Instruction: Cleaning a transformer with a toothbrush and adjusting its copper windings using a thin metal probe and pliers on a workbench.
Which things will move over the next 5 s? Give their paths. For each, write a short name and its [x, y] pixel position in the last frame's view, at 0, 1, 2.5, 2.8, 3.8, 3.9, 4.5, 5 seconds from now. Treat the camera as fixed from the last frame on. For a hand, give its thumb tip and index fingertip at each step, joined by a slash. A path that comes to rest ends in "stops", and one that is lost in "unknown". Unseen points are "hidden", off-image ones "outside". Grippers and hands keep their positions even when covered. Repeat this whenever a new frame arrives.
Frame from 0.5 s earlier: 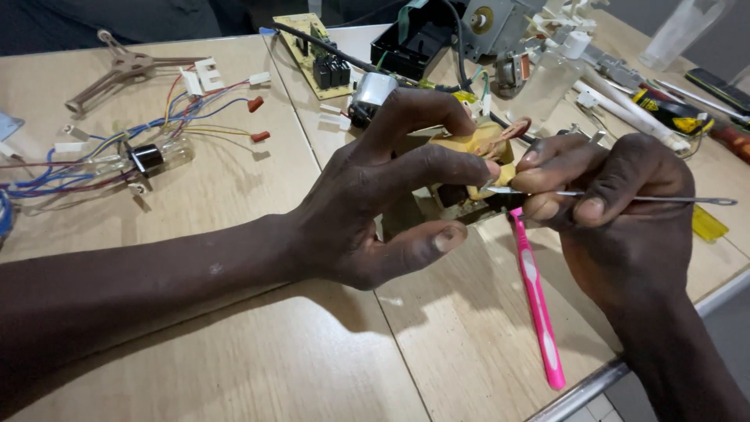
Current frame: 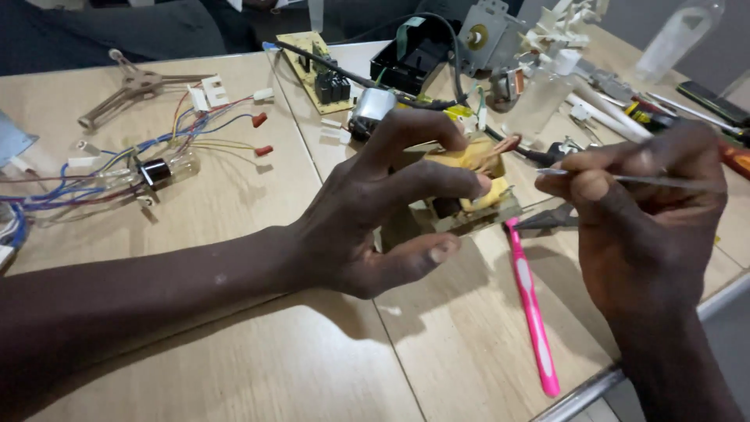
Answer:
thin metal probe: [633, 179] [627, 185] [607, 189] [609, 188] [604, 191] [607, 192] [605, 192] [600, 192]
left hand: [446, 240]/[474, 195] [455, 250]/[489, 184] stops
right hand: [581, 190]/[630, 182] [551, 192]/[588, 186] [549, 186]/[582, 190] [565, 183]/[593, 188] [549, 189]/[584, 191] [549, 191]/[585, 190] [551, 186]/[587, 190] [548, 191]/[577, 192]

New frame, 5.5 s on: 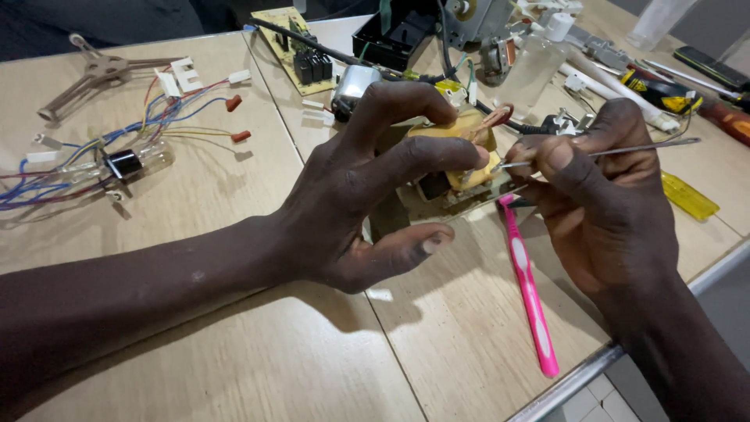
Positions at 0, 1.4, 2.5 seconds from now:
thin metal probe: [599, 154] [519, 184] [532, 175]
pink toothbrush: [529, 286] [529, 286] [638, 155]
transformer with yellow insulation: [450, 166] [452, 168] [444, 185]
left hand: [443, 227]/[472, 159] [436, 226]/[471, 158] [436, 233]/[454, 169]
right hand: [547, 154]/[581, 156] [534, 174]/[531, 162] [614, 161]/[614, 156]

